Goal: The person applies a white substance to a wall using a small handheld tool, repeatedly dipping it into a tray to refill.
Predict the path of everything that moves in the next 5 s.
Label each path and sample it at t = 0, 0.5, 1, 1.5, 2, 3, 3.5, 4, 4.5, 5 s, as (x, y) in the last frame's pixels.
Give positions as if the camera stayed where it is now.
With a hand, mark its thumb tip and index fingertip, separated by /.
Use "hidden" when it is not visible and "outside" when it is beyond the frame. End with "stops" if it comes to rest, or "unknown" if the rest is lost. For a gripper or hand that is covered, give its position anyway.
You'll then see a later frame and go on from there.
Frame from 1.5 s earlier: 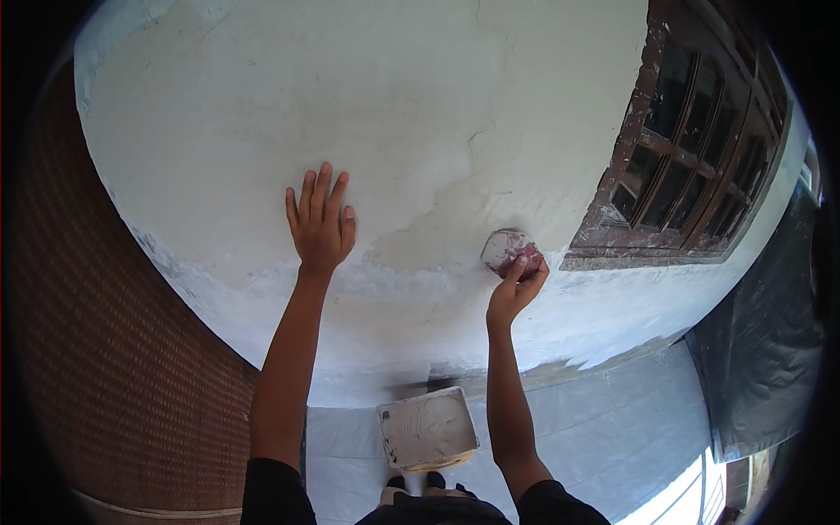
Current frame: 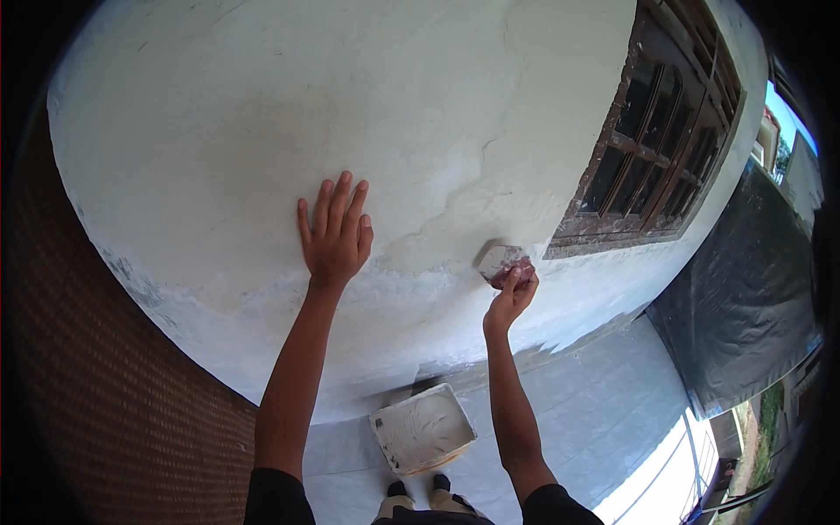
dark red plastic putty scraper: (505, 266) (538, 263) (515, 296) (475, 356) (453, 404) (440, 442) (433, 447) (425, 451) stops
left hand: (362, 216)/(362, 183) (351, 236)/(353, 203) (360, 296)/(352, 259) (366, 401)/(350, 380) (375, 443)/(362, 430) (397, 478)/(385, 471) stops
right hand: (516, 269)/(522, 264) (548, 268)/(551, 268) (526, 298)/(526, 291) (487, 351)/(482, 345) (461, 399)/(457, 396) (444, 437)/(437, 435) (437, 443)/(429, 442) (427, 446)/(419, 445) (426, 445)/(421, 444) (416, 443)/(415, 444)

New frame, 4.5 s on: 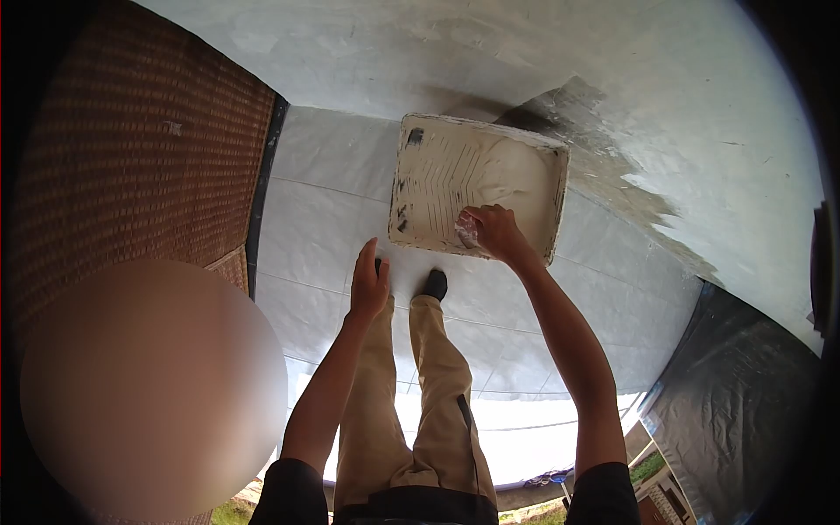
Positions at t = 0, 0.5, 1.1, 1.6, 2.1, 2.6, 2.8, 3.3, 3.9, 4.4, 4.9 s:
dark red plastic putty scraper: (469, 230) (463, 230) (524, 201) hidden hidden hidden hidden hidden hidden hidden hidden
right hand: (471, 223)/(463, 214) (458, 209)/(454, 209) (540, 195)/(515, 176) unknown

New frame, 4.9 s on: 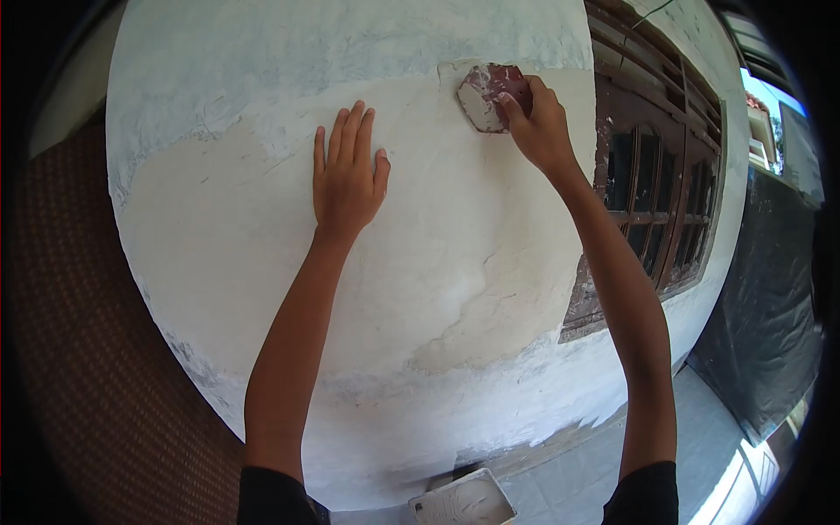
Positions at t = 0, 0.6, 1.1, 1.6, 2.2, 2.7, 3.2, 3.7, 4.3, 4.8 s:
dark red plastic putty scraper: (493, 97) (520, 69) (494, 77) (510, 81) (557, 86) (546, 84) (577, 85) (523, 60) (501, 73) (543, 65)
right hand: (499, 101)/(509, 87) (527, 69)/(546, 65) (501, 75)/(517, 64) (520, 78)/(539, 71) (562, 83)/(569, 83) (553, 83)/(561, 80) (585, 86)/(598, 90) (531, 57)/(547, 54) (509, 70)/(525, 62) (551, 63)/(563, 61)

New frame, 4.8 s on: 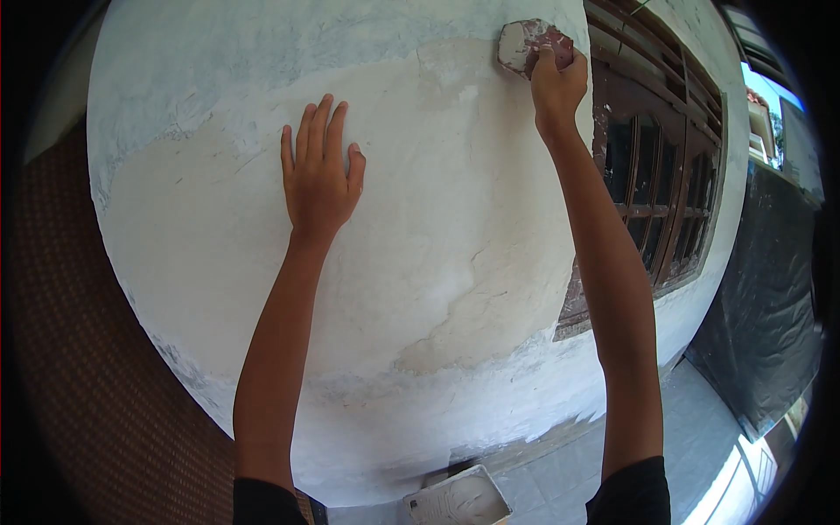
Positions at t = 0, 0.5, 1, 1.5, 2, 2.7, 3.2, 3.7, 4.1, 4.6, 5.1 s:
dark red plastic putty scraper: (534, 47) (512, 68) (544, 69) (536, 70) (554, 79) (525, 88) (553, 84) (541, 78) (533, 86) (547, 83) (548, 66)
right hand: (542, 44)/(556, 43) (523, 65)/(535, 55) (552, 67)/(563, 67) (546, 69)/(554, 63) (561, 71)/(565, 74) (546, 83)/(556, 74) (559, 83)/(565, 80) (546, 76)/(553, 74) (536, 80)/(545, 73) (548, 78)/(555, 75) (556, 65)/(561, 62)

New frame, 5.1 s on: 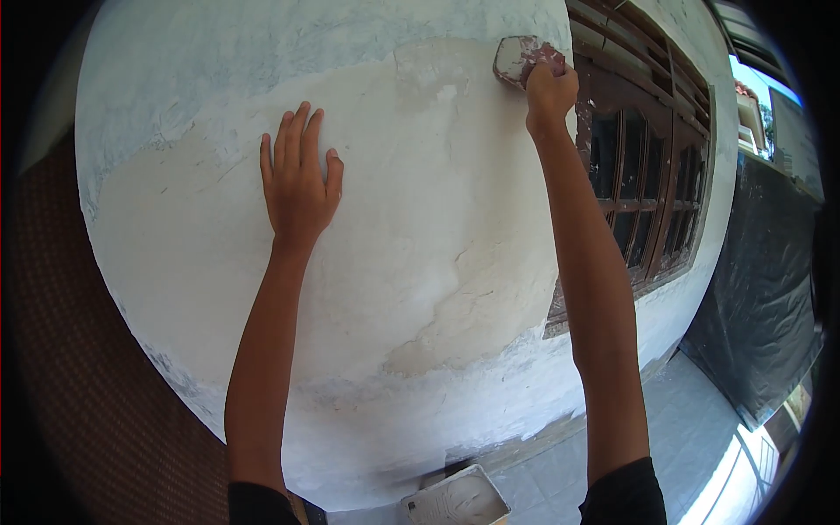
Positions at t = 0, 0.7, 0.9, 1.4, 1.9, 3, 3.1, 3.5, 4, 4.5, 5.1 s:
dark red plastic putty scraper: (529, 63) (528, 61) (442, 60) (441, 62) (537, 67) (528, 193) (511, 230) (458, 375) (453, 476) (469, 496) (468, 521)
left hand: (325, 151)/(322, 111) (328, 153)/(325, 111) (325, 161)/(321, 116) (329, 166)/(323, 120) (332, 170)/(324, 126) (352, 253)/(340, 211) (352, 276)/(341, 235) (363, 408)/(351, 381) (387, 508)/(377, 495) outside outside
right hand: (538, 61)/(543, 59) (539, 61)/(542, 58) (455, 52)/(468, 38) (455, 58)/(466, 43) (549, 66)/(553, 62) (542, 187)/(536, 182) (526, 220)/(521, 211) (468, 366)/(463, 357) (457, 469)/(452, 463) (471, 493)/(469, 488) (468, 519)/(459, 518)

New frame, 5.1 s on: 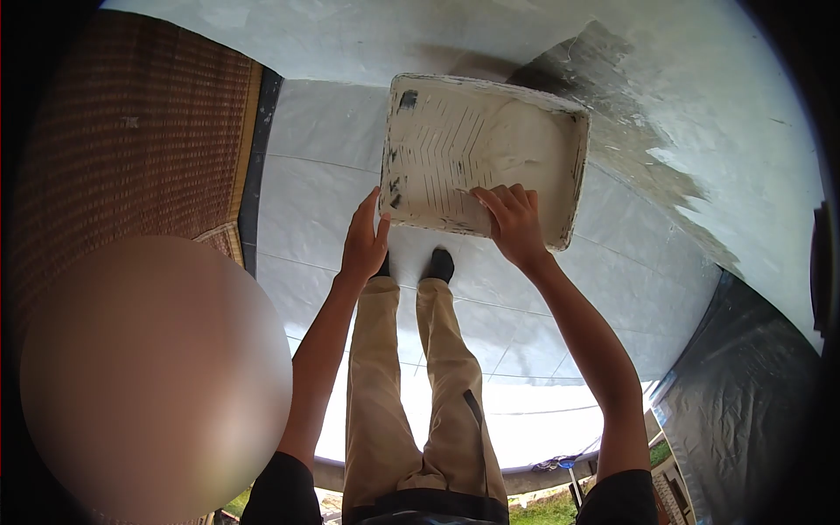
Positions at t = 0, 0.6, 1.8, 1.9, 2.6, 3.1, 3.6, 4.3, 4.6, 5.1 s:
dark red plastic putty scraper: (488, 210) (472, 214) (475, 204) (482, 205) (590, 203) hidden hidden hidden hidden hidden
left hand: (385, 214)/(376, 187) (383, 214)/(375, 187) (363, 228)/(353, 200) (358, 228)/(349, 199) (245, 149)/(237, 96) unknown
right hand: (491, 205)/(479, 190) (486, 212)/(474, 201) (473, 188)/(459, 174) (482, 190)/(465, 178) (603, 180)/(571, 156) unknown

